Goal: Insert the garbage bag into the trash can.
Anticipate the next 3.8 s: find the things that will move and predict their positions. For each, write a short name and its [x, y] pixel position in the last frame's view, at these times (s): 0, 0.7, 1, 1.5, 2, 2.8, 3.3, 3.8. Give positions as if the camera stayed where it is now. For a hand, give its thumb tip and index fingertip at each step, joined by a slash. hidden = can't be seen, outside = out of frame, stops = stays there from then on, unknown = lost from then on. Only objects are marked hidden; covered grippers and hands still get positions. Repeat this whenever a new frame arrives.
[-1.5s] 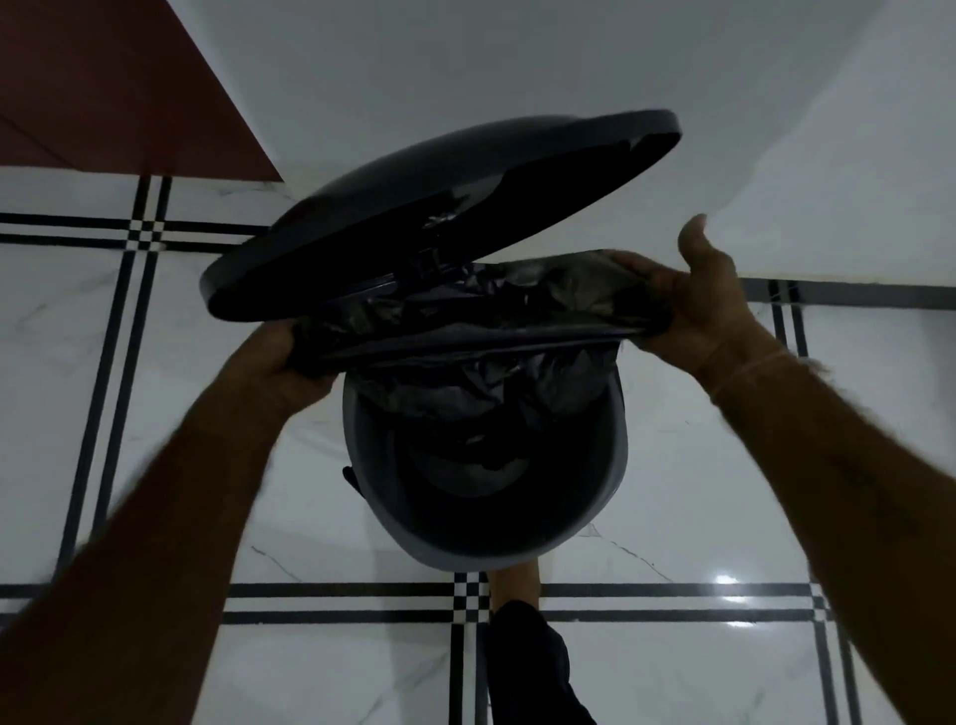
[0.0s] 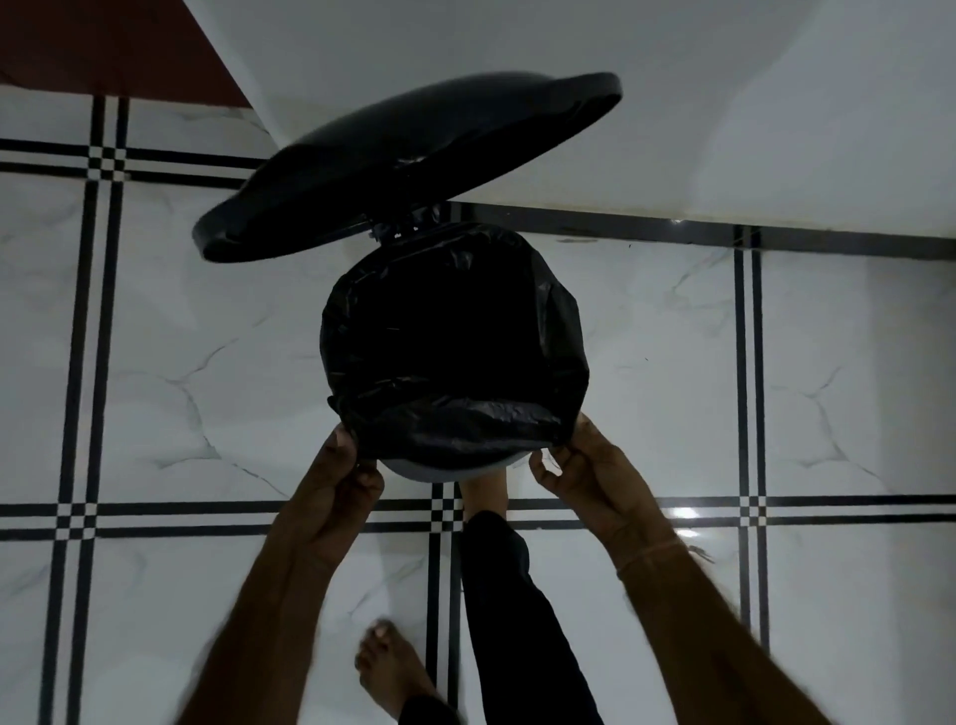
left hand: [349, 434]/[367, 416] [360, 432]/[373, 429] [367, 431]/[374, 428] [380, 440]/[385, 437] [368, 416]/[376, 419] [383, 423]/[396, 411] [377, 436]/[388, 436] [383, 449]/[374, 443]
right hand: [567, 421]/[561, 410] [492, 466]/[477, 457] [514, 455]/[498, 444] [472, 465]/[467, 458] [574, 399]/[543, 410] [577, 353]/[559, 374] [586, 346]/[569, 360] [567, 369]/[555, 366]

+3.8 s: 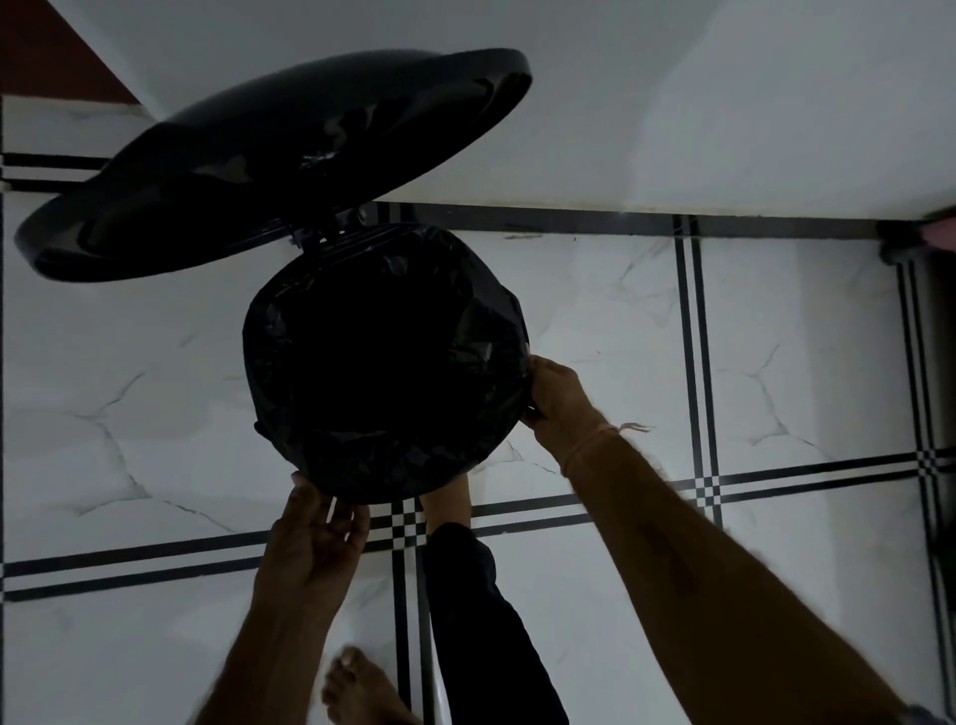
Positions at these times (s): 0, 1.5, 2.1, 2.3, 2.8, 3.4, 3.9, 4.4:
left hand: [324, 477]/[312, 472] [372, 491]/[382, 485] [298, 469]/[333, 456] [274, 450]/[318, 437] [230, 329]/[260, 347] [230, 321]/[260, 349] [210, 332]/[259, 367] [297, 464]/[326, 440]
right hand: [516, 373]/[503, 372] [508, 430]/[482, 424] [534, 381]/[498, 390] [546, 359]/[510, 371] [488, 239]/[477, 284] [455, 379]/[460, 356] [363, 391]/[365, 385] [537, 363]/[500, 370]

